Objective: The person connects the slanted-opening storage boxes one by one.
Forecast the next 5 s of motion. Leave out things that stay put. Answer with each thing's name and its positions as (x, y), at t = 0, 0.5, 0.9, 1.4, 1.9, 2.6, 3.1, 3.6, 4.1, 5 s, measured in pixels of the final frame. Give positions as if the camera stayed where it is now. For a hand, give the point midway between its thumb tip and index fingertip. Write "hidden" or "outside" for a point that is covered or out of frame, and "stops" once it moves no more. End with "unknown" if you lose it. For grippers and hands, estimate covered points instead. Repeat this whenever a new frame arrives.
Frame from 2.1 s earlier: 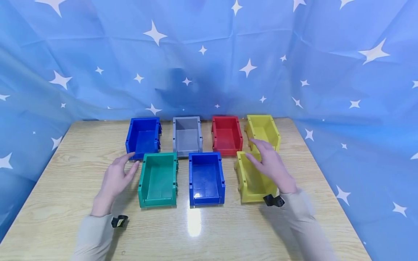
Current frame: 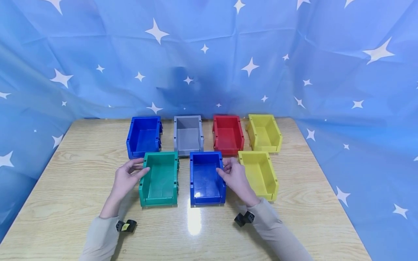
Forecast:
blue storage box: (208, 178) (208, 179) (207, 178) (206, 179) (205, 175) (198, 170) stops
right hand: (225, 167) (224, 169) (224, 168) (222, 167) (222, 162) (216, 157) (215, 156) (215, 158) (215, 158) (215, 161)

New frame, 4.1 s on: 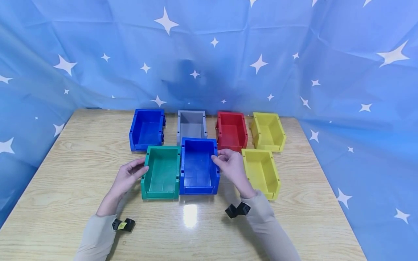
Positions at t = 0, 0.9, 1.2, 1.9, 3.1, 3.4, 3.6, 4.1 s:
right hand: (219, 155) (219, 158) (219, 159) (203, 153) (159, 162) (159, 161) unknown

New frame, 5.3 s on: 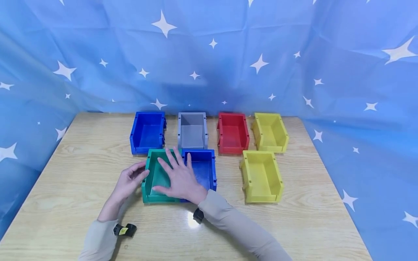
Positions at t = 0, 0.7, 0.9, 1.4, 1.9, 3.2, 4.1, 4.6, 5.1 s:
right hand: (161, 173) (176, 157) (182, 155) (200, 153) (223, 151) (282, 160) (282, 166) stops

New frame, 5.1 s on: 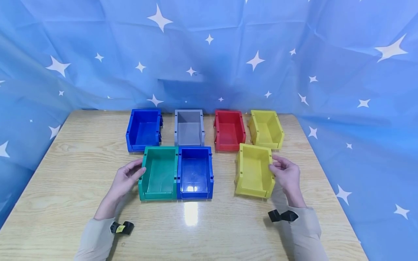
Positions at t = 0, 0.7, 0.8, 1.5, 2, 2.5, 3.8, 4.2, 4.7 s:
yellow storage box: (255, 170) (247, 168) (245, 168) (235, 168) (235, 167) (232, 168) (233, 168) (233, 168) (231, 172)
right hand: (277, 162) (268, 157) (266, 157) (256, 155) (255, 153) (253, 154) (201, 152) (198, 155) (195, 163)

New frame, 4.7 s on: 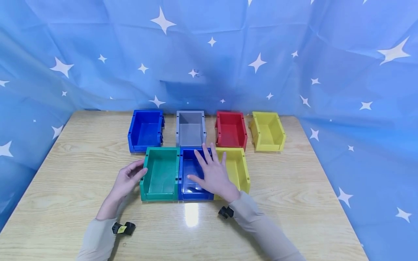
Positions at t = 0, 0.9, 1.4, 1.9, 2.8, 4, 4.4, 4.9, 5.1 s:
yellow storage box: (268, 131) (268, 131) (268, 131) (268, 131) (268, 131) (268, 132) (274, 133) (279, 139) (280, 143)
right hand: (196, 164) (225, 146) (254, 139) (276, 133) (291, 122) (288, 125) (293, 125) (300, 131) (301, 135)

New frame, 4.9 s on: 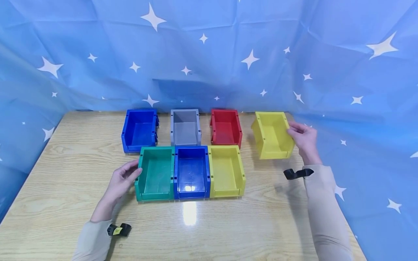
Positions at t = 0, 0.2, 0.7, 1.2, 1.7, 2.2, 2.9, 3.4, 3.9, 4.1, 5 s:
yellow storage box: (273, 136) (274, 139) (274, 151) (268, 163) (265, 164) stops
right hand: (294, 127) (295, 130) (293, 141) (288, 151) (286, 154) (287, 152) (287, 154) (285, 154) (272, 145) (253, 146) (228, 157)

